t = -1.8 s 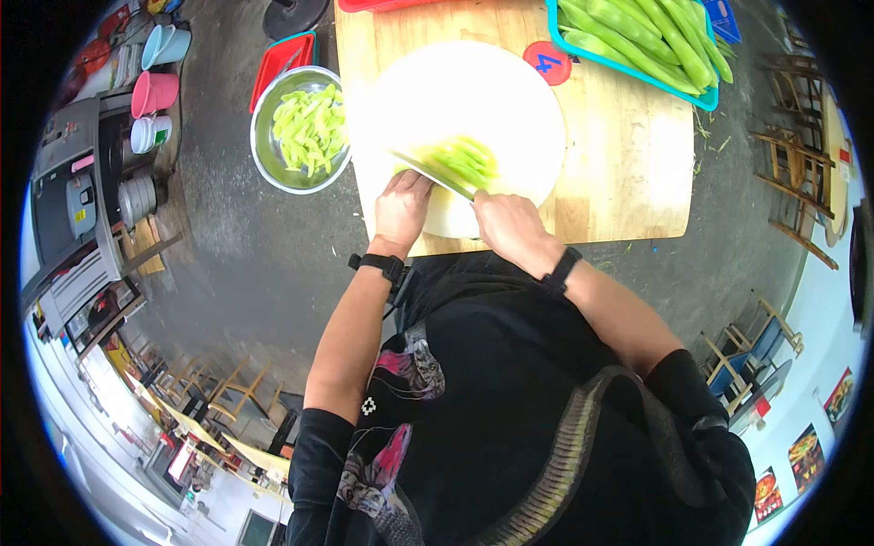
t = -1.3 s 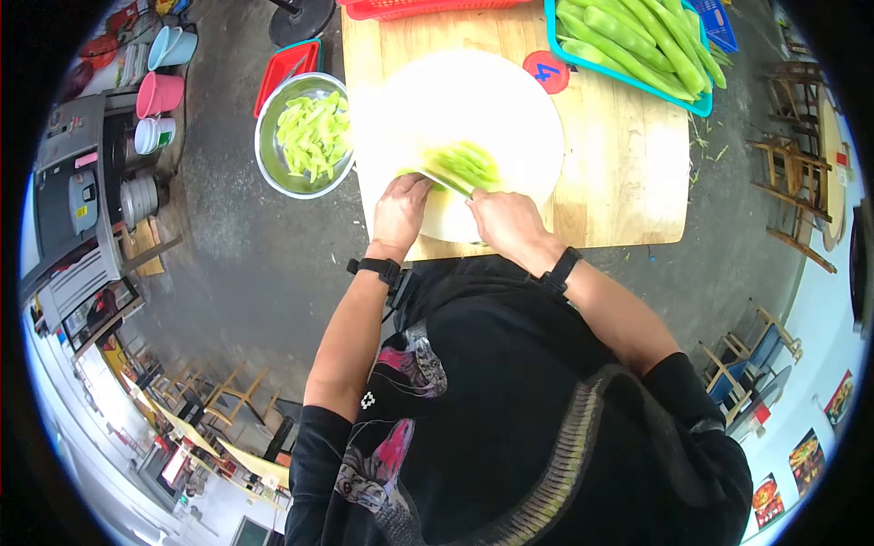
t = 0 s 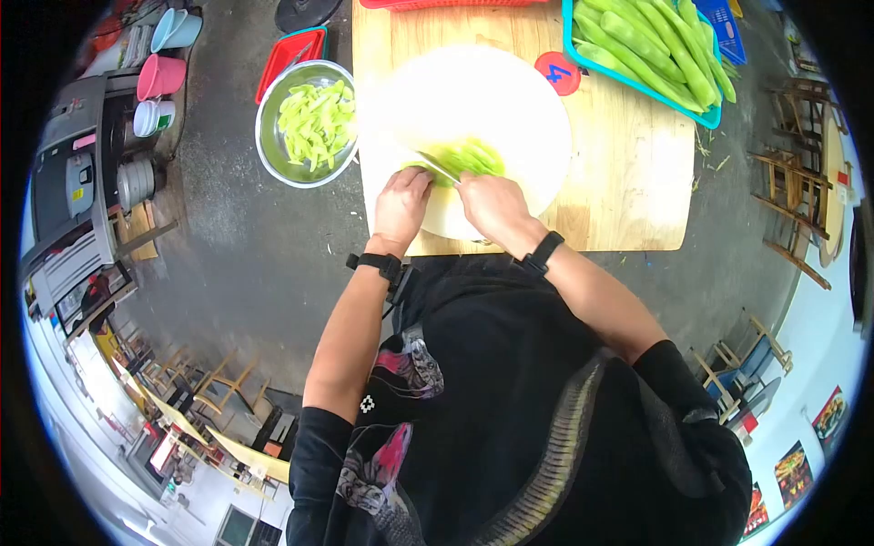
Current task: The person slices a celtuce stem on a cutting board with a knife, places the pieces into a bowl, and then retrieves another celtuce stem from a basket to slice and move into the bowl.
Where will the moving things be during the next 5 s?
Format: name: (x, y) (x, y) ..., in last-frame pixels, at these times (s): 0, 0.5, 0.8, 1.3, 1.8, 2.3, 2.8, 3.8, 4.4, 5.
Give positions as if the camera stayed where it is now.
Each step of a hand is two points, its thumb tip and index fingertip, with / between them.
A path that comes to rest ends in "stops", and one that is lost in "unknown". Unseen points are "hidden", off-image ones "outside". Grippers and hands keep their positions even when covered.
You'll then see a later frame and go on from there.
steel cleaver: (432, 164) (441, 181) (443, 181) (443, 169) (440, 185) stops
right hand: (464, 189)/(472, 192) (479, 213)/(491, 216) (487, 218)/(489, 214) (475, 197)/(483, 200) (478, 217)/(490, 218) (491, 222)/(492, 215) (491, 222)/(493, 214) (478, 209)/(481, 207) (479, 220)/(482, 215) (482, 218)/(486, 216)

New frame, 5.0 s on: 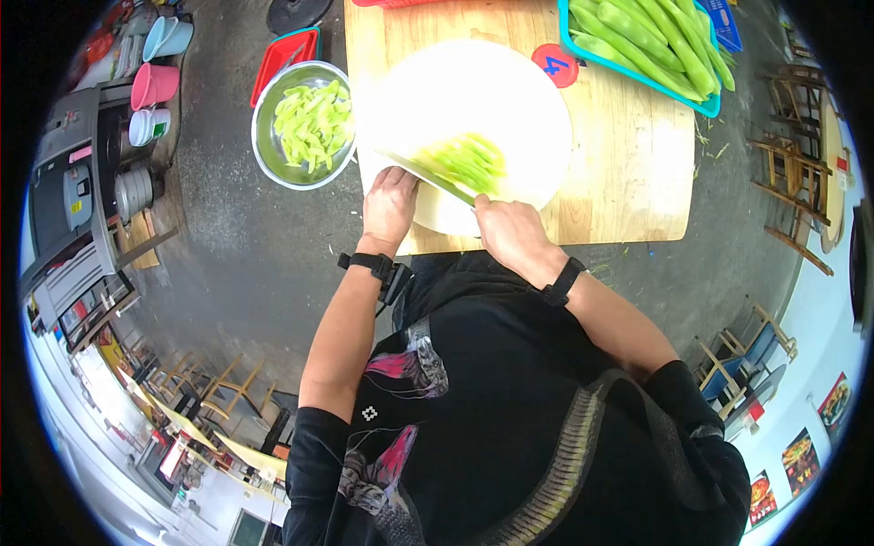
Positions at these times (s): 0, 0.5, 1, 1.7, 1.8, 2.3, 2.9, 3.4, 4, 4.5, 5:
steel cleaver: (436, 182) (436, 180) (434, 181) (436, 180) (436, 181) (434, 179) (423, 176) (425, 175) (420, 166) (421, 177) (403, 165)
right hand: (485, 215)/(489, 212) (483, 214)/(489, 212) (489, 219)/(488, 213) (487, 216)/(490, 211) (487, 217)/(489, 211) (483, 214)/(486, 210) (470, 205)/(473, 203) (474, 210)/(475, 201) (457, 195)/(466, 196) (469, 211)/(472, 207) (444, 194)/(447, 193)

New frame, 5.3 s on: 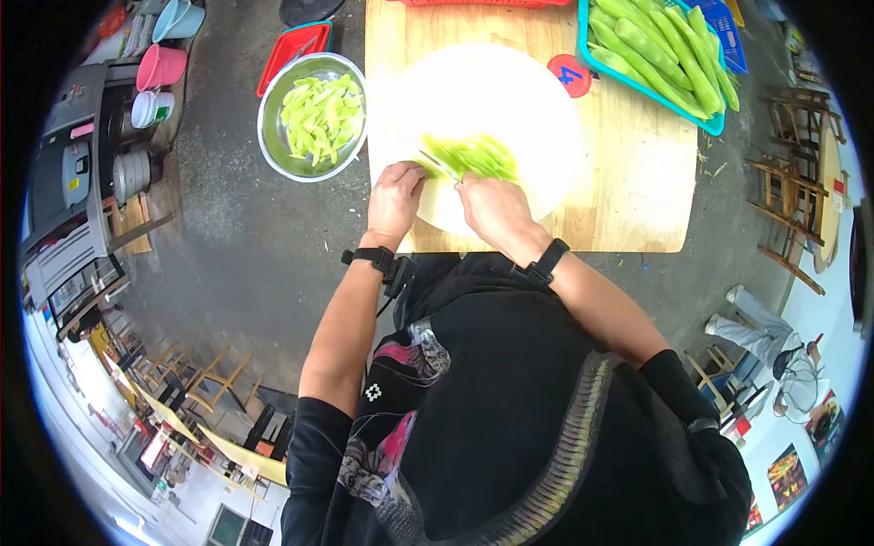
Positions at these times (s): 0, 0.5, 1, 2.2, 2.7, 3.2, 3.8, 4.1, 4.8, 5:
steel cleaver: (432, 161) (428, 170) (427, 167) (414, 152) (418, 161) (414, 161) (409, 159) (414, 160) (402, 155) (406, 156)
peeled celtuce stem piece: (429, 171) (420, 168) (420, 170) (420, 169) (419, 171) (418, 171) stops
right hand: (458, 188)/(472, 195) (462, 202)/(473, 205) (467, 202)/(469, 199) (435, 177)/(447, 183) (448, 193)/(461, 199) (444, 192)/(456, 197) stops

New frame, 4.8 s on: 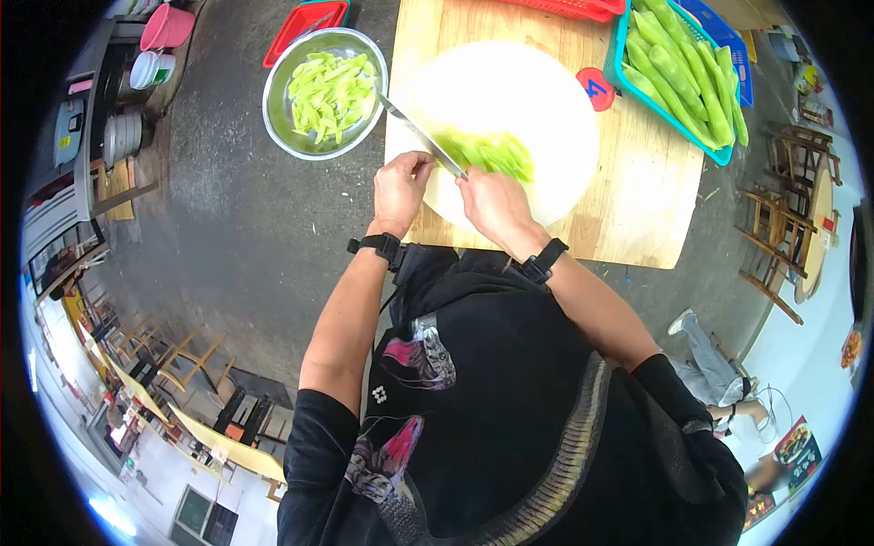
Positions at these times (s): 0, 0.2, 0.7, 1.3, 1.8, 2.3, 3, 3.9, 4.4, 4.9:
steel cleaver: (429, 143) (432, 145) (423, 132) (430, 149) (466, 177) (547, 196) (524, 179) (640, 336) (624, 351) (705, 298)
left hand: (429, 165)/(428, 159) (429, 165)/(428, 159) (429, 165)/(427, 159) (426, 165)/(422, 163) (432, 165)/(422, 156) (433, 177)/(427, 172) (405, 243)/(401, 241) (551, 250)/(548, 241) (735, 270)/(739, 256) (533, 252)/(525, 238)
right hand: (461, 181)/(473, 188) (463, 186)/(474, 192) (453, 173)/(465, 181) (459, 188)/(471, 193) (501, 217)/(512, 222) (580, 241)/(586, 246) (538, 211)/(538, 220) (629, 336)/(618, 341) (617, 356)/(609, 363) (691, 316)/(684, 321)

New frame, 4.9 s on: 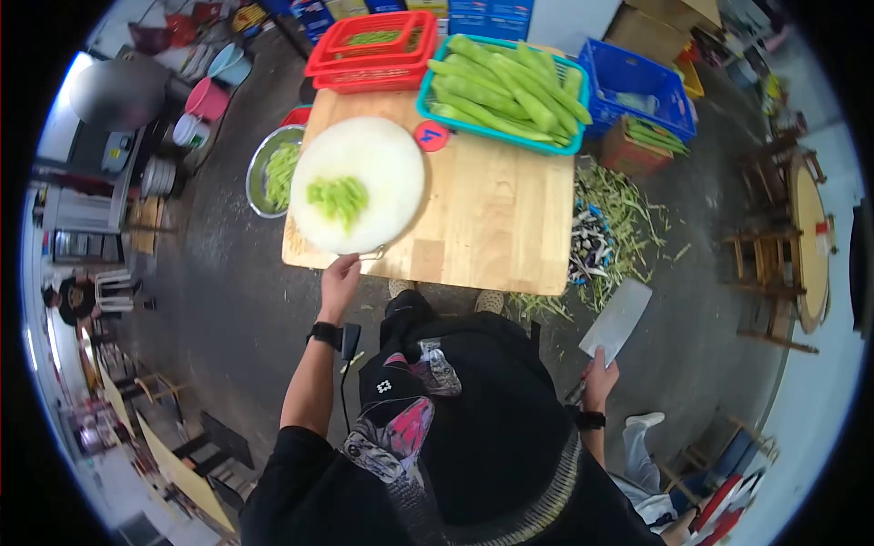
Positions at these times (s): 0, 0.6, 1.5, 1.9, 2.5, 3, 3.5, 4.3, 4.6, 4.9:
steel cleaver: (616, 322) (404, 204) (376, 198) (366, 209) (341, 196) (259, 163) (246, 163) (284, 199) (354, 261) (402, 282)
bunch of celtuce slices: (337, 198) (337, 198) (350, 197) (357, 195) (361, 168) (275, 152) (269, 162) (285, 174) stops
left hand: (362, 262)/(361, 254) (313, 195)/(303, 178) (358, 194)/(319, 178) (356, 190)/(337, 171) (329, 170)/(320, 146) (250, 150)/(248, 145) (240, 159)/(244, 153) (259, 152)/(261, 145) (308, 172)/(317, 159) (333, 183)/(347, 176)
right hand: (599, 347)/(593, 356) (413, 232)/(417, 247) (384, 223)/(389, 236) (362, 235)/(366, 246) (326, 220)/(329, 233) (254, 189)/(259, 199) (244, 180)/(247, 188) (274, 229)/(278, 239) (340, 289)/(336, 301) (390, 313)/(387, 323)

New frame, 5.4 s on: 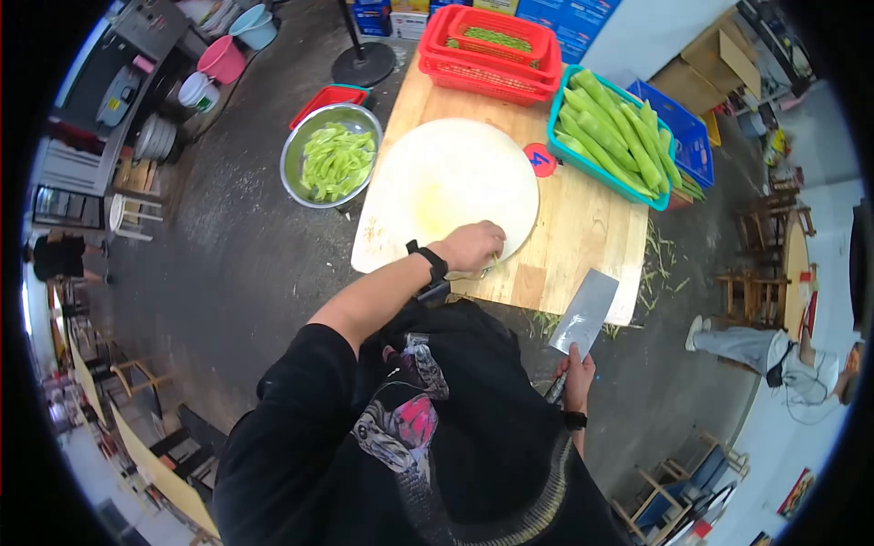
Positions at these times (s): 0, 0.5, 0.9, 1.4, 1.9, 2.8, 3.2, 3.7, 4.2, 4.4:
steel cleaver: (584, 314) (569, 307) (563, 310) (532, 310) (516, 330) (594, 402) (597, 407) (599, 413) (602, 418) (612, 401)
small celtuce slice: (493, 258) (475, 264) hidden hidden hidden hidden hidden hidden hidden hidden
pair of peeled celtuce stems: hidden hidden hidden hidden (638, 138) (638, 138) (638, 138) (644, 147) (638, 144) (557, 177)
left hand: (486, 256)/(493, 254) (471, 264)/(472, 259) (467, 255)/(477, 246) (339, 137)/(343, 121) (326, 219)/(324, 220) (387, 263)/(386, 258) (620, 171)/(625, 153) (641, 146)/(662, 143) (645, 152)/(657, 133) (579, 192)/(574, 164)
right hand: (574, 344)/(567, 352) (561, 338)/(555, 345) (549, 340)/(542, 349) (510, 340)/(501, 349) (491, 357)/(481, 364) (580, 405)/(573, 412) (527, 465)/(517, 472) (526, 465)/(517, 472) (598, 425)/(588, 428) (608, 404)/(599, 410)

